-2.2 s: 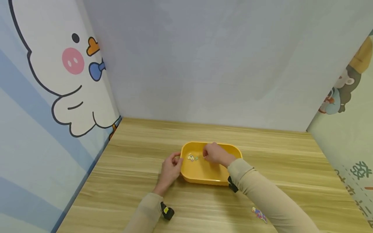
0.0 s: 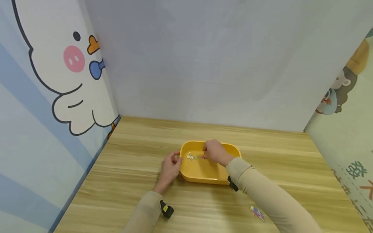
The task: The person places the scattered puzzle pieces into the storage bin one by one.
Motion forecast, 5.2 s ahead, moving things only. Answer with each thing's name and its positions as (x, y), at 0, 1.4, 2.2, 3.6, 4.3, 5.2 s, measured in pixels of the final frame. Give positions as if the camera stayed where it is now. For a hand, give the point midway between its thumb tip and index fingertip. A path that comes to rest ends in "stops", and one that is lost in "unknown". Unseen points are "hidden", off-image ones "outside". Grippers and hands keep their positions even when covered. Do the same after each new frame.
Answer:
small red and blue puzzle piece: hidden (253, 182) (253, 182) (254, 179) (256, 178) (253, 164)
right hand: (201, 150) (236, 150) (250, 171) (249, 177) (250, 173) (248, 160)

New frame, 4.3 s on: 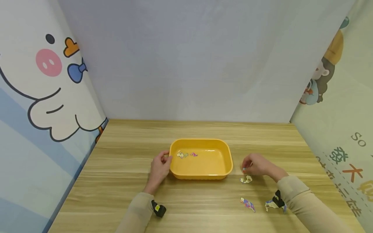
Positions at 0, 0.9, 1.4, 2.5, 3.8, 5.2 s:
small red and blue puzzle piece: (244, 172) (241, 158) (235, 154) (216, 146) (205, 152) (201, 156)
right hand: (238, 167) (236, 155) (230, 150) (211, 143) (202, 149) (198, 154)

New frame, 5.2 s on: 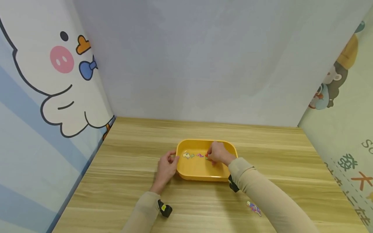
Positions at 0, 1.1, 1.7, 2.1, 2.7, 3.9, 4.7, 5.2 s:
right hand: (204, 155) (204, 156) (206, 151) (208, 149) (224, 144) (246, 173) (249, 179) (249, 179)

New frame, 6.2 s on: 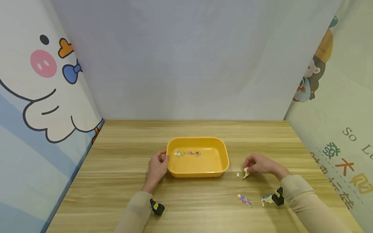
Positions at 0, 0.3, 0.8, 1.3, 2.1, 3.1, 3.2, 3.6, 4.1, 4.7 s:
curved cream puzzle piece: (245, 173) (243, 167) (244, 165) (244, 162) (238, 158) (232, 153) (231, 152) (226, 151) (218, 151) (210, 151)
right hand: (241, 166) (238, 160) (238, 158) (237, 155) (232, 152) (226, 147) (226, 146) (221, 145) (213, 145) (206, 146)

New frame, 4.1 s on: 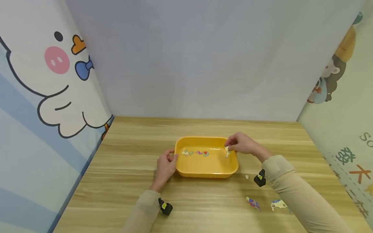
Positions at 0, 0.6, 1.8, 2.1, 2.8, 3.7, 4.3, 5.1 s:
curved cream puzzle piece: (227, 151) (219, 152) (213, 155) stops
right hand: (222, 145) (214, 146) (211, 148) (210, 149) (209, 151) (207, 150) (209, 150) (224, 142)

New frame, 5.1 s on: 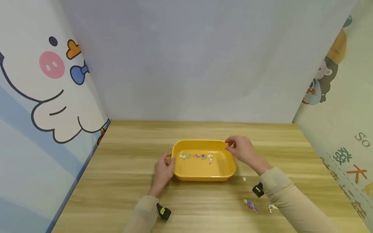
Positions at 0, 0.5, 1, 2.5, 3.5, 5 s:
tiny cream puzzle piece: (244, 179) (244, 179) (244, 179) (243, 174) (239, 153) (215, 151)
right hand: (221, 144) (233, 151) (240, 170) (238, 171) (234, 150) (212, 149)

